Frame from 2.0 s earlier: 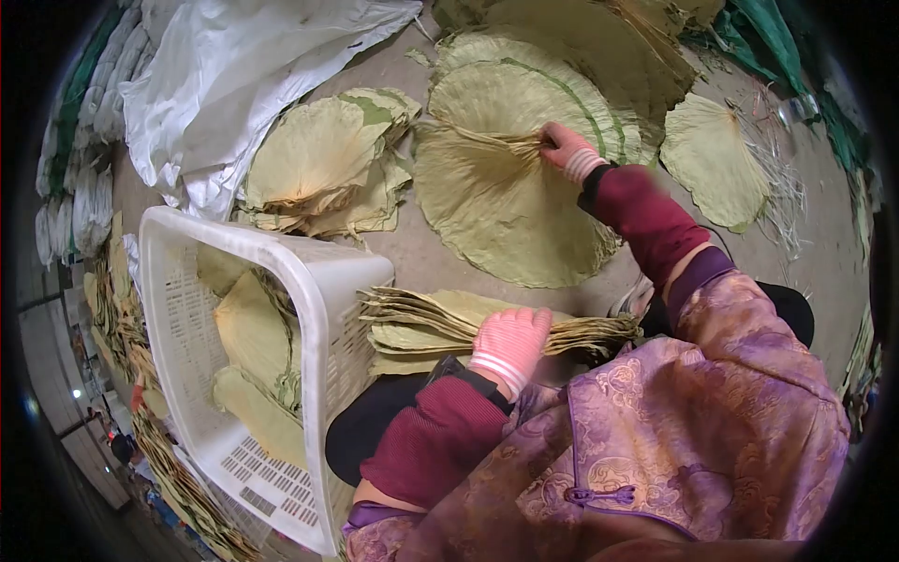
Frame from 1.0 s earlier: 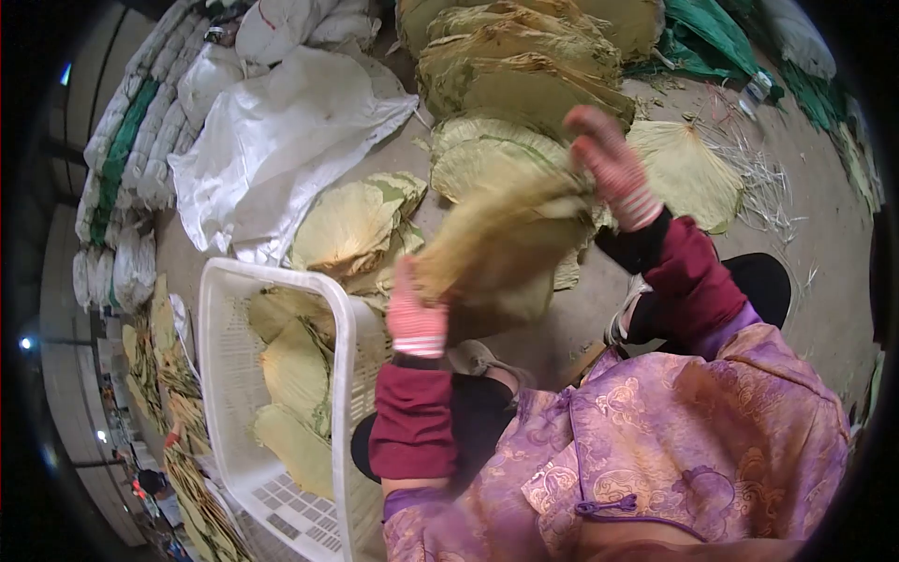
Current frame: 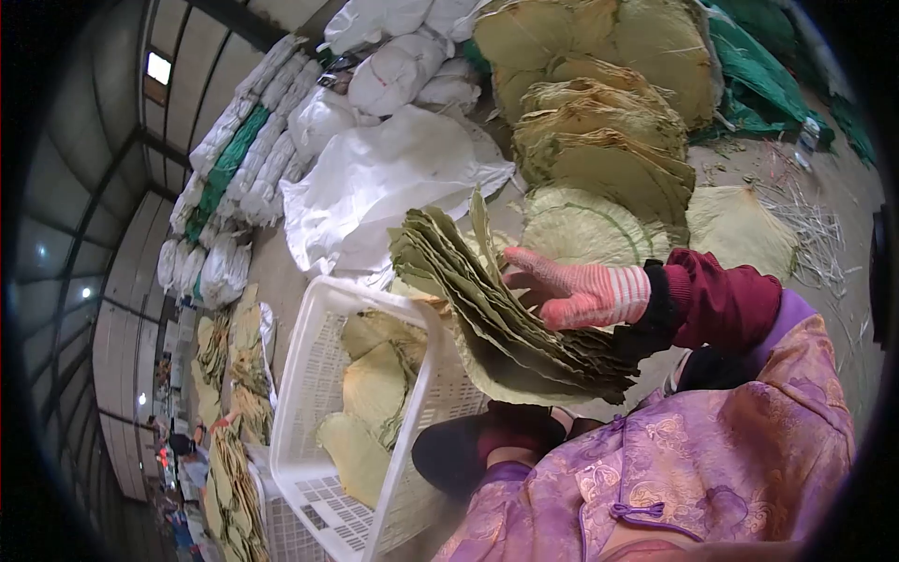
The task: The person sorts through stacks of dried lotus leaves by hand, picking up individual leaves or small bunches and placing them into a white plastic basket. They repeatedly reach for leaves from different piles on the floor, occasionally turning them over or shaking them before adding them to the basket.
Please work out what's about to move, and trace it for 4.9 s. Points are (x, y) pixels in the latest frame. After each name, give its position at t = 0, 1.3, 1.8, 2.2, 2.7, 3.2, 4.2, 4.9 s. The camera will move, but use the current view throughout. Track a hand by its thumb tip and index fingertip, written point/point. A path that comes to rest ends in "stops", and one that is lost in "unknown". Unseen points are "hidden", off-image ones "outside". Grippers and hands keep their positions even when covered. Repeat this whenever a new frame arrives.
bundle of dried lotus leaves: (492, 316) (456, 247) (234, 333) (308, 378) (397, 375) (403, 391) (386, 377) (386, 377)
left hand: (489, 314)/(499, 293) (422, 320)/(400, 313) (241, 401)/(199, 408) (299, 413)/(276, 398) (412, 412)/(387, 381) (440, 429)/(436, 401) (574, 334)/(567, 311) (575, 277)/(555, 273)
right hand: (548, 317)/(509, 256) (569, 253)/(566, 168) (532, 261)/(525, 225) (574, 300)/(571, 285) (600, 367)/(596, 355) (602, 353)/(597, 341) (596, 279)/(597, 270) (623, 204)/(640, 203)

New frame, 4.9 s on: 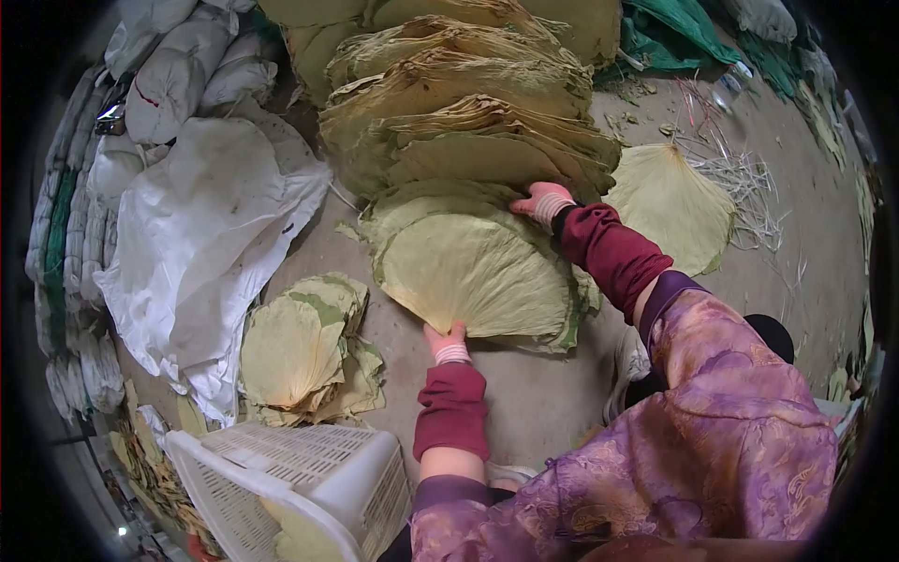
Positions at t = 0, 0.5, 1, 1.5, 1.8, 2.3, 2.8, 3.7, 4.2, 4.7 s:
bundle of green-edged lotus leaves: (475, 264) (439, 333) (447, 367) (444, 372) (451, 355) (446, 346) (436, 352) (434, 383) (464, 332) (540, 364)
small bunch of fan-shaped lotus leaves: hidden hidden hidden hidden hidden hidden hidden (437, 347) (460, 338) (456, 338)
left hand: (461, 320)/(429, 314) (425, 355)/(426, 332) (433, 399)/(409, 387) (429, 398)/(405, 387) (434, 382)/(410, 373) (410, 380)/(428, 355) (474, 358)/(477, 342) (493, 382)/(479, 366) (488, 360)/(475, 352) (413, 381)/(423, 377)
right hand: (513, 207)/(534, 196) (471, 334)/(446, 296) (552, 170)/(564, 144) (493, 241)/(491, 224) (467, 267)/(457, 246) (479, 345)/(473, 321) (471, 352)/(465, 338) (431, 409)/(451, 385) (427, 401)/(458, 375) (664, 219)/(601, 184)

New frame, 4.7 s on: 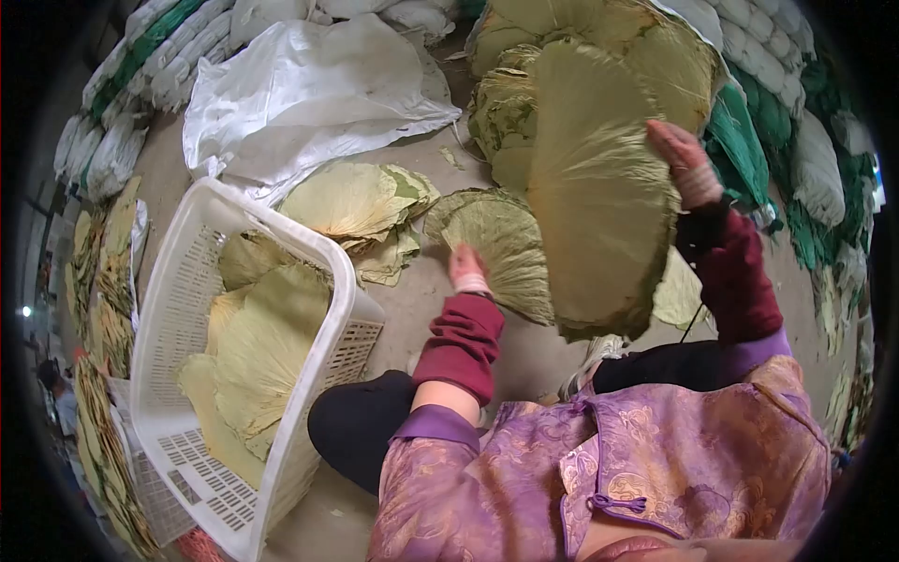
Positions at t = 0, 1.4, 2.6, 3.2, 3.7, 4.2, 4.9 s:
bundle of green-edged lotus leaves: (597, 190) (494, 312) (496, 304) (496, 304) (462, 348) (463, 366) (455, 377)
small bunch of fan-shaped lotus leaves: (494, 250) (518, 215) stops
left hand: (463, 243)/(470, 247) (510, 383)/(507, 364) (485, 363)/(485, 355) (501, 373)/(503, 370) (503, 349)/(502, 341) (502, 374)/(506, 365) (503, 387)/(503, 383)
right hand: (661, 130)/(645, 124) (521, 300)/(523, 287) (527, 293)/(536, 272) (535, 277)/(535, 270) (503, 327)/(497, 313) (530, 270)/(530, 253) (514, 264)/(507, 256)

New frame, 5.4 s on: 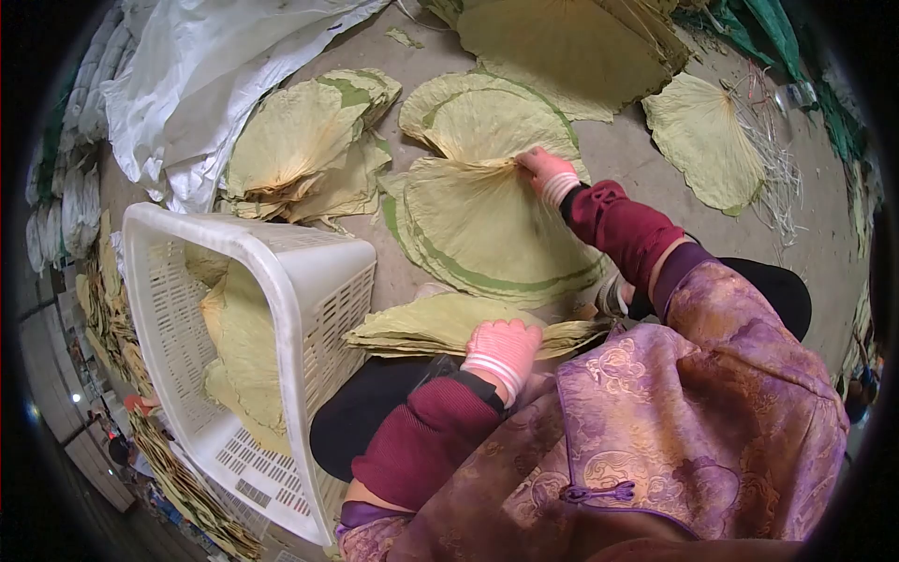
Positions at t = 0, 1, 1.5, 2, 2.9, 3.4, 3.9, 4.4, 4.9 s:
bundle of green-edged lotus leaves: (464, 326) (463, 324) (456, 297) (461, 321) (447, 292) (473, 292) (411, 172) (446, 197) (459, 244)
left hand: (527, 353)/(524, 337) (520, 345)/(520, 336) (521, 304)/(528, 286) (520, 343)/(521, 329) (512, 311)/(516, 289) (489, 294)/(488, 260) (359, 265)/(374, 224) (453, 251)/(439, 223) (479, 251)/(486, 241)
right hand: (523, 170)/(519, 161) (532, 195)/(527, 177) (518, 294)/(493, 251) (530, 209)/(528, 185) (502, 226)/(498, 197) (521, 250)/(506, 203) (735, 112)/(644, 33) (508, 266)/(503, 184) (503, 325)/(489, 245)

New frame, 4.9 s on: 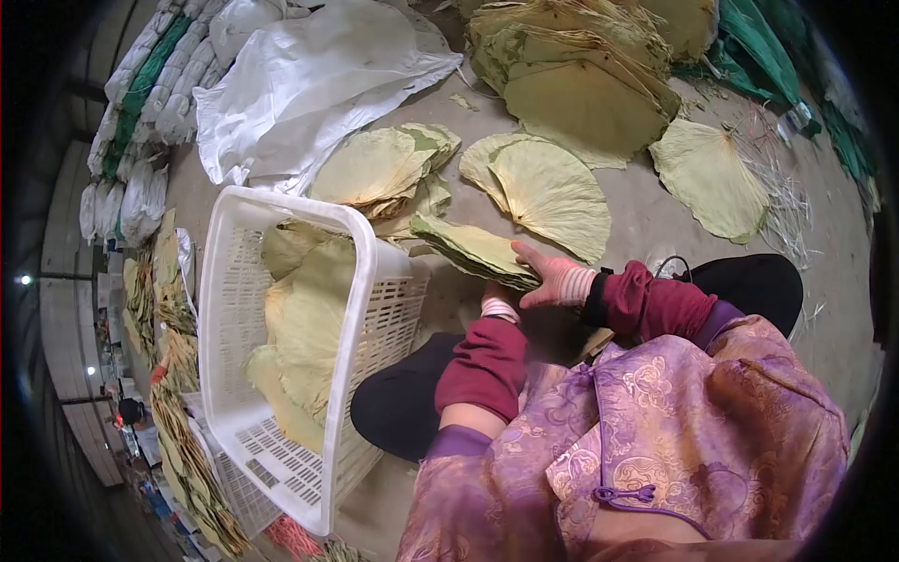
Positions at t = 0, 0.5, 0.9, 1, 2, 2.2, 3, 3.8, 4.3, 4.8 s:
bundle of green-edged lotus leaves: (499, 260) (497, 255) (494, 253) (494, 255) (516, 266) (522, 267) (514, 267) (475, 216) (206, 281) (300, 289)
single dried lotus leaf: hidden hidden hidden hidden (586, 149) (579, 202) (499, 238) hidden hidden hidden
left hand: (514, 266)/(521, 262) (504, 272)/(512, 267) (490, 275)/(502, 262) (488, 274)/(499, 260) (504, 264)/(481, 278) (507, 261)/(485, 275) (490, 263)/(495, 269) (466, 261)/(466, 253) (235, 338)/(241, 320) (237, 306)/(232, 299)
right hand: (526, 302)/(518, 243) (510, 295)/(522, 262) (495, 284)/(513, 263) (496, 280)/(513, 264) (618, 128)/(618, 112) (558, 190)/(568, 183) (520, 244)/(515, 249) (597, 170)/(585, 172) (594, 190)/(591, 198) (590, 228)/(591, 228)

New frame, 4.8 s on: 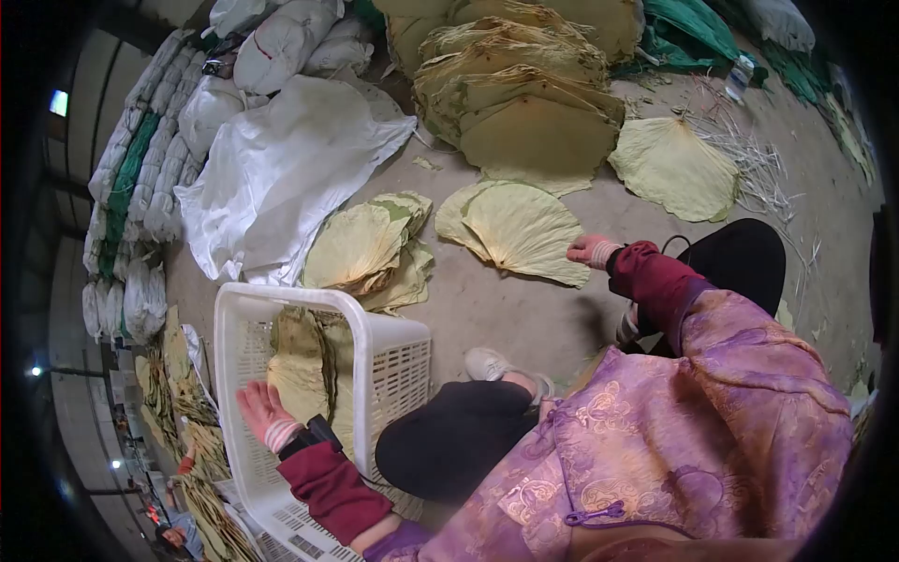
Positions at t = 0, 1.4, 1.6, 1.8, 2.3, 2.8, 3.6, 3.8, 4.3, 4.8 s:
pale folded lotus leaf: (534, 145) (514, 143) (505, 146) (478, 136) (487, 189) (369, 141) (454, 152) (414, 119) (479, 184) (482, 184)
folded dried lotus leaf: hidden hidden hidden hidden (485, 184) (459, 112) (458, 151) (458, 151) hidden hidden
folded dried lotus leaf: hidden hidden hidden hidden (526, 114) (526, 114) (509, 115) (506, 174) (489, 208) (493, 208)
left hand: (255, 394)/(249, 388) (504, 219)/(500, 210) (502, 230)/(494, 219) (487, 218)/(478, 194) (500, 244)/(506, 227) (355, 210)/(343, 204) (408, 224)/(401, 206) (407, 214)/(390, 190) (500, 252)/(506, 241) (505, 254)/(510, 243)
right hand: (567, 256)/(570, 254) (535, 136)/(542, 127) (531, 138)/(532, 132) (520, 186)/(501, 180) (508, 239)/(513, 243) (517, 184)/(509, 181) (545, 121)/(544, 118) (523, 216)/(520, 214) (553, 122)/(551, 105) (551, 110)/(546, 101)

